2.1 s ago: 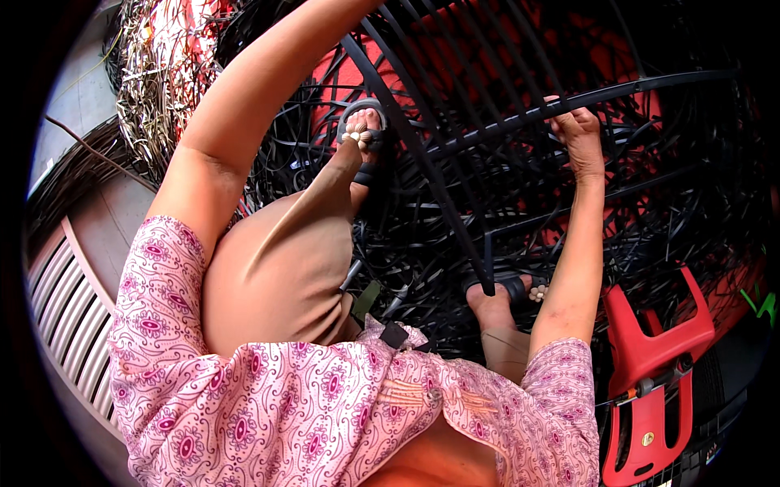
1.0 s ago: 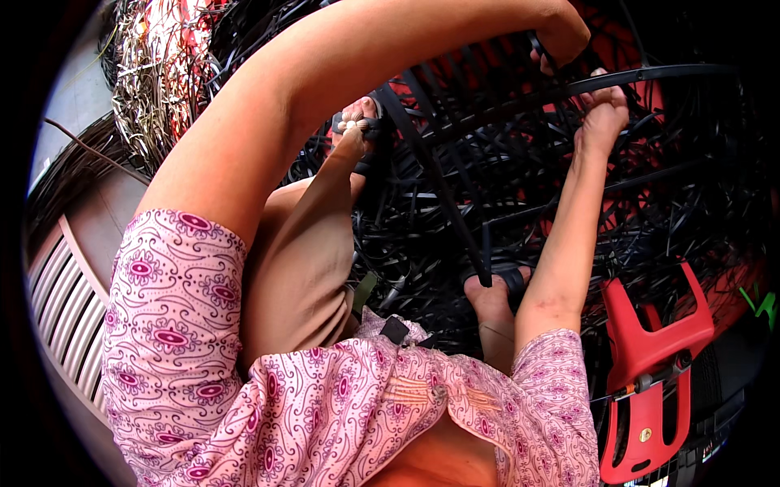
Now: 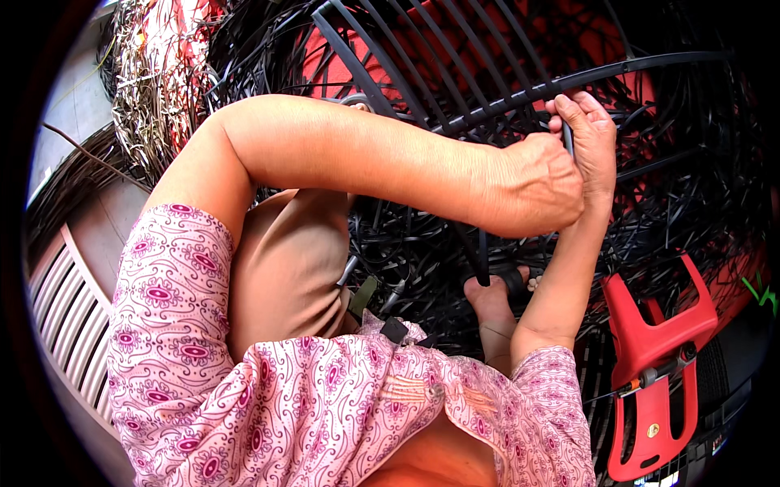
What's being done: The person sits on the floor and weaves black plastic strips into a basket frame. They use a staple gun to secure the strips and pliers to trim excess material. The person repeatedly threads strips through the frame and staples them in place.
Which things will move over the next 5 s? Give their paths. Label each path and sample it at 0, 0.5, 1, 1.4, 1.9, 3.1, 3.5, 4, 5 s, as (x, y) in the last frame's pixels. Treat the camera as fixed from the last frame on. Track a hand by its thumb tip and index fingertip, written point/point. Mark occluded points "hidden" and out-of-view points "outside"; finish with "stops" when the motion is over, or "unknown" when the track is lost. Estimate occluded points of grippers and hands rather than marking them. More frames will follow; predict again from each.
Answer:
black plastic weaving strip: (565, 125) (558, 131) (558, 81) (557, 79) (573, 106) (550, 84) (537, 79) (564, 80) (583, 113)
left hand: (539, 206)/(540, 193) (550, 73)/(548, 69) (547, 77)/(548, 71) (555, 56)/(554, 43) (589, 95)/(586, 85) (552, 76)/(554, 77) (550, 77)/(552, 78) (549, 73)/(547, 67) (593, 88)/(589, 78)
right hand: (560, 98)/(558, 95) (549, 97)/(545, 97) (559, 74)/(559, 72) (566, 87)/(557, 94) (562, 85)/(566, 100) (561, 83)/(551, 70) (545, 70)/(548, 84) (580, 88)/(562, 88) (576, 86)/(570, 92)

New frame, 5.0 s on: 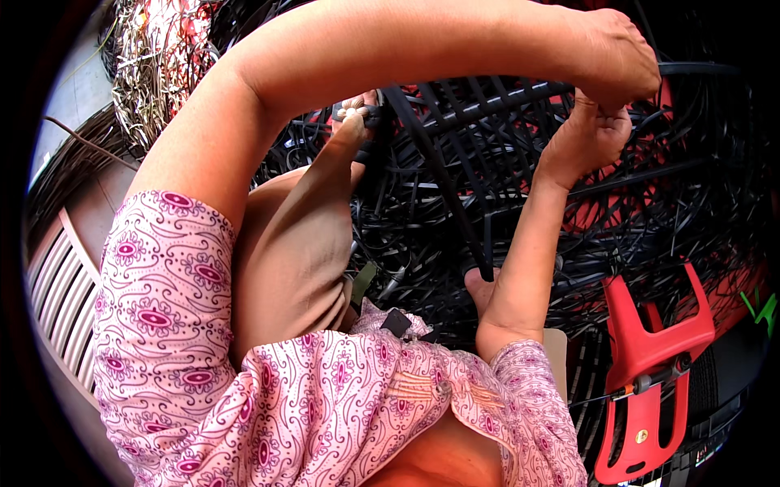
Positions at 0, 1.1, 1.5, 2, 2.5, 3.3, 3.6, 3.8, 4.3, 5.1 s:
grey pneumatic staple gun: (659, 375) (659, 375) (659, 375) (659, 375) (659, 375) (678, 379) (673, 366) (669, 366) (692, 391) (652, 181)
black plastic weaving strip: (602, 110) (591, 80) (586, 79) (583, 78) (569, 80) outside outside outside outside outside
left hand: (614, 84)/(610, 73) (595, 79)/(587, 70) (595, 74)/(597, 75) (587, 90)/(587, 67) (591, 89)/(571, 60) (578, 72)/(557, 48) (572, 75)/(553, 53) (575, 77)/(556, 55) (583, 81)/(568, 55) (590, 91)/(568, 61)
right hand: (598, 81)/(590, 86) (606, 91)/(594, 88) (602, 94)/(589, 85) (596, 88)/(585, 79) (588, 88)/(578, 76) (674, 369)/(682, 381) (656, 360)/(659, 373) (652, 363)/(658, 372) (665, 377)/(675, 379) (621, 210)/(627, 219)

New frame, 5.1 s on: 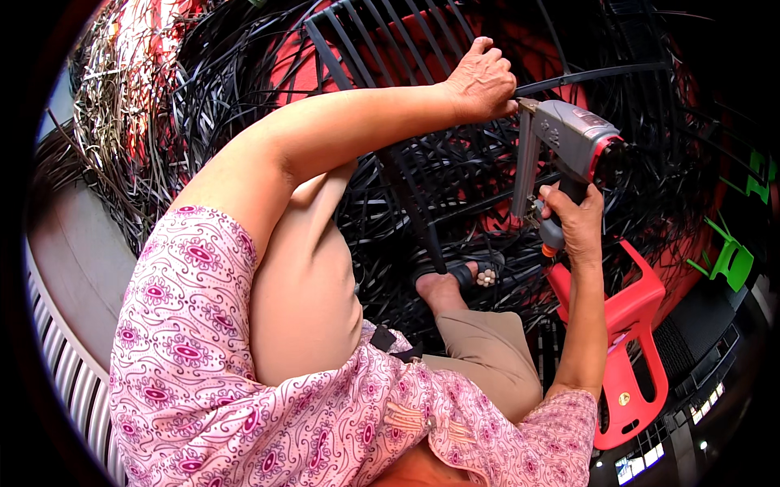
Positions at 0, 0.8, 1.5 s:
grey pneumatic staple gun: (563, 152) (553, 137) (657, 272)
black plastic weaving strip: (464, 27) (462, 24) (503, 46)
left hand: (513, 105)/(495, 83) (510, 105)/(495, 85) outside
right hand: (546, 188)/(552, 194) (542, 175)/(547, 166) (626, 295)/(639, 273)

